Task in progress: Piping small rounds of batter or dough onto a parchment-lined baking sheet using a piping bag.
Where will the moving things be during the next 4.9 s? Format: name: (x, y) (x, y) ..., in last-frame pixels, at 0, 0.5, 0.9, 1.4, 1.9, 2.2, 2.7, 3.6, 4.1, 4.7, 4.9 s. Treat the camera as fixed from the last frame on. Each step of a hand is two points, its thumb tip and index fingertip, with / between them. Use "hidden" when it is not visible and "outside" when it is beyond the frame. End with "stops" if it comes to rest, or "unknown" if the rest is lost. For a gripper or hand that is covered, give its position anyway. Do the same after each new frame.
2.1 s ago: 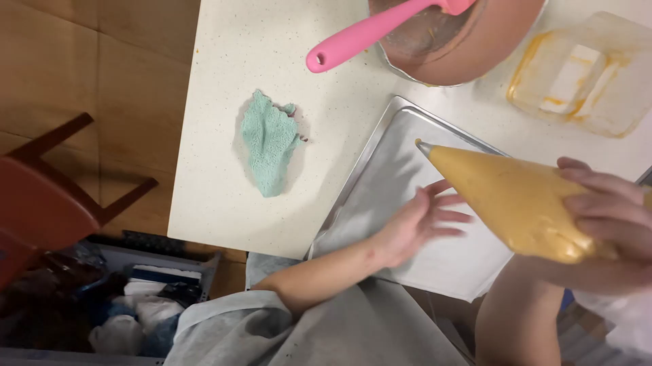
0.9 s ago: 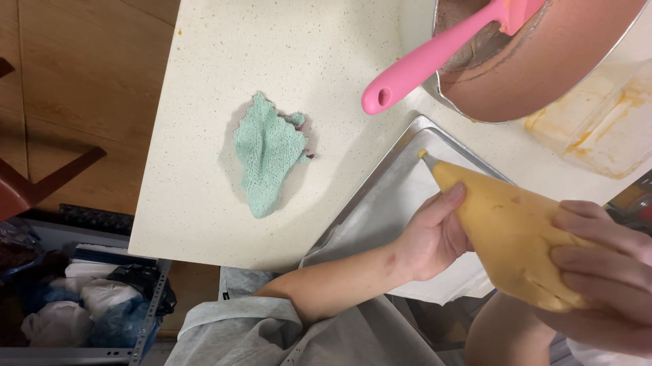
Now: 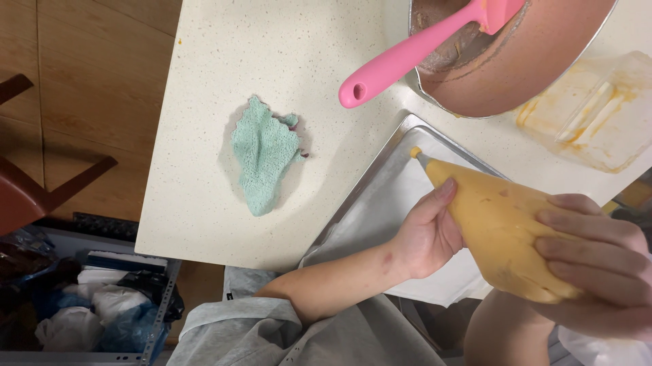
piping bag of yellow batter: (505, 231) (508, 231) (507, 231) (511, 237) (545, 291) (549, 308) (524, 290) (506, 285) (499, 274) (495, 249) (507, 259)
parchment-lined metal baking sheet: (426, 221) (426, 221) (426, 221) (426, 221) (426, 221) (454, 227) (461, 217) stops
left hand: (447, 180)/(486, 188) (450, 179)/(490, 188) (450, 179)/(489, 189) (453, 181)/(493, 191) (461, 252)/(488, 242) (396, 244)/(405, 220) (474, 290)/(501, 279) (483, 239)/(501, 237) (466, 215)/(492, 224) (464, 182)/(496, 195) (475, 183)/(505, 191)
right hand: (623, 309)/(561, 262) (636, 316)/(566, 259) (570, 284)/(568, 258) (573, 290)/(573, 269) (614, 358)/(626, 335) outside/(631, 353) outside/(591, 336) (600, 334)/(556, 322) (610, 348)/(514, 308) (631, 331)/(518, 283) outside/(521, 286)

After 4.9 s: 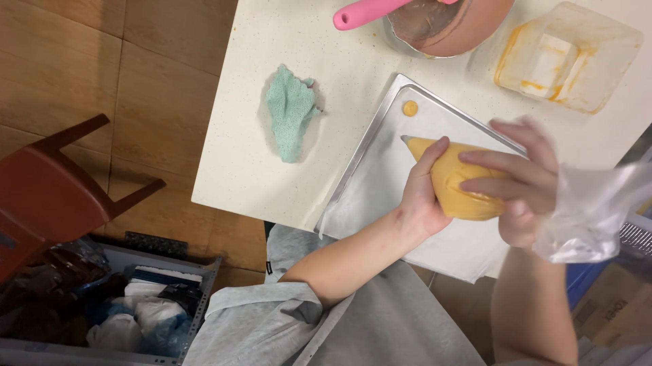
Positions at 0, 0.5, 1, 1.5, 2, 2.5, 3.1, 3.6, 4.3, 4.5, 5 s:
piping bag of yellow batter: (463, 179) (459, 177) (456, 170) (456, 172) (455, 173) (457, 173) (458, 174) (494, 201) (449, 194) stops
left hand: (439, 140)/(468, 145) (430, 139)/(464, 143) (430, 138)/(466, 139) (436, 139)/(471, 141) (436, 139)/(474, 142) (438, 138)/(475, 142) (439, 138)/(476, 142) (468, 160)/(508, 166) (428, 158)/(468, 164) stops
right hand: (516, 199)/(463, 181) (542, 181)/(473, 200) (532, 176)/(470, 194) (530, 177)/(478, 194) (532, 173)/(482, 194) (537, 170)/(486, 197) (539, 169)/(492, 193) (604, 228)/(530, 234) (513, 210)/(474, 221) (507, 207)/(470, 219) (508, 208)/(471, 219)

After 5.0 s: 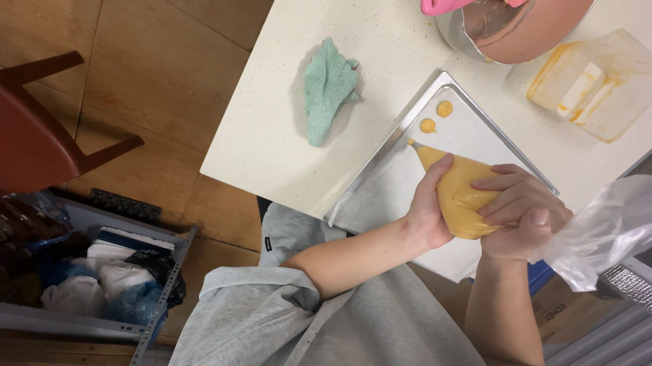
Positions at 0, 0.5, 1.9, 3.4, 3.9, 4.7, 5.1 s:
piping bag of yellow batter: (466, 193) (466, 194) (496, 217) (446, 203) (446, 203) (462, 212) (454, 231)
left hand: (445, 156)/(484, 166) (446, 156)/(485, 166) (472, 175)/(511, 188) (431, 166)/(470, 176) (431, 167)/(471, 177) (442, 174)/(478, 185) (438, 191)/(469, 202)
right hand: (548, 215)/(494, 223) (554, 212)/(498, 223) (612, 262)/(532, 258) (520, 218)/(479, 231) (524, 218)/(481, 232) (535, 233)/(500, 236) (539, 266)/(485, 263)

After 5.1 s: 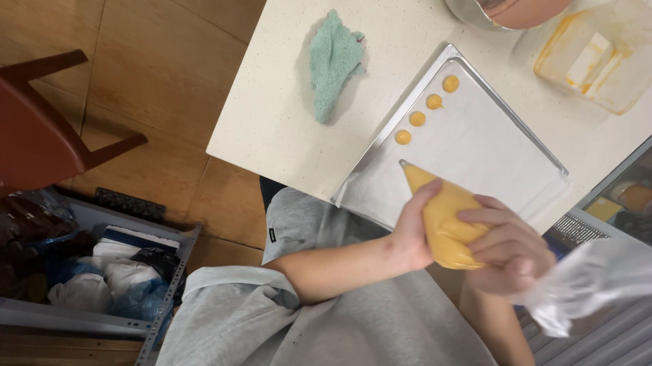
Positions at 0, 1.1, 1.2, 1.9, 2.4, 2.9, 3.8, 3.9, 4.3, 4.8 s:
piping bag of yellow batter: (449, 222) (426, 213) (426, 213) (425, 215) (427, 215) (458, 244) (418, 230) stops
left hand: (435, 181)/(468, 192) (412, 177)/(450, 189) (413, 177)/(450, 189) (412, 178)/(449, 188) (414, 177)/(451, 188) (442, 198)/(470, 208) (404, 194)/(439, 208) stops
right hand: (534, 257)/(481, 255) (481, 230)/(451, 244) (480, 228)/(454, 245) (486, 233)/(456, 248) (490, 235)/(461, 247) (551, 295)/(493, 283) (467, 258)/(444, 267) (465, 257)/(443, 266) (460, 248)/(446, 269) (465, 256)/(446, 271)

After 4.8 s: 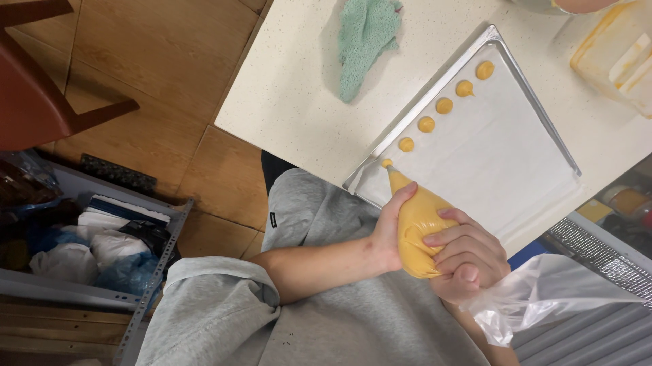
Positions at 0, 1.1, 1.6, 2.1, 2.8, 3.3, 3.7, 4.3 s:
piping bag of yellow batter: (422, 228) (423, 230) (475, 247) (453, 233) (464, 239) (468, 235) (444, 215) (428, 207)
parchment-lined metal baking sheet: (468, 146) (468, 146) (468, 146) (468, 146) (468, 146) (487, 138) (485, 127) (485, 127)
left hand: (410, 184)/(445, 202) (411, 183)/(449, 202) (449, 188)/(489, 208) (438, 186)/(458, 201) (413, 197)/(424, 215) (369, 190)/(367, 167) (397, 202)/(399, 203) (411, 173)/(440, 184)
right hand: (474, 257)/(451, 270) (478, 264)/(450, 272) (596, 311)/(528, 300) (524, 266)/(471, 257) (559, 251)/(502, 270) (559, 251)/(501, 267) (519, 226)/(465, 242) (491, 213)/(450, 231)

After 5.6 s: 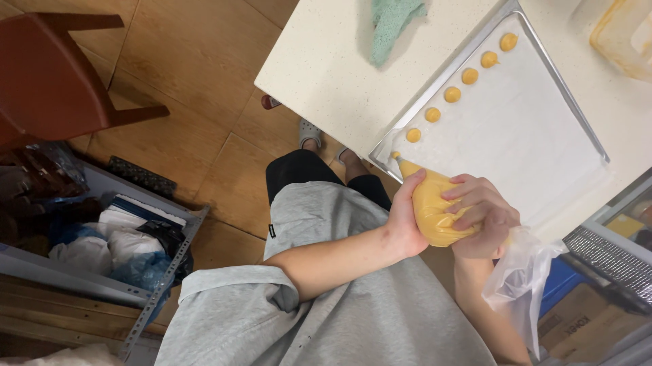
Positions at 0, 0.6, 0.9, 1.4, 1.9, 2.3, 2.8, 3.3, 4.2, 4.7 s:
piping bag of yellow batter: (436, 206) (439, 208) (440, 208) (442, 208) (491, 237) (515, 240) (539, 137) (555, 124) (537, 101) (533, 98)
left hand: (417, 173)/(448, 179) (422, 174)/(454, 181) (421, 174)/(454, 182) (423, 173)/(457, 181) (462, 192)/(485, 198) (491, 177)/(510, 192) (492, 84)/(530, 93) (494, 70)/(512, 74) (467, 59)/(512, 56) (500, 56)/(547, 53)
right hand: (496, 211)/(460, 228) (506, 211)/(465, 226) (505, 209)/(465, 226) (506, 211)/(471, 227) (602, 263)/(537, 268) (590, 288)/(592, 243) outside/(597, 141) outside/(638, 179) outside/(609, 125) outside/(586, 117)

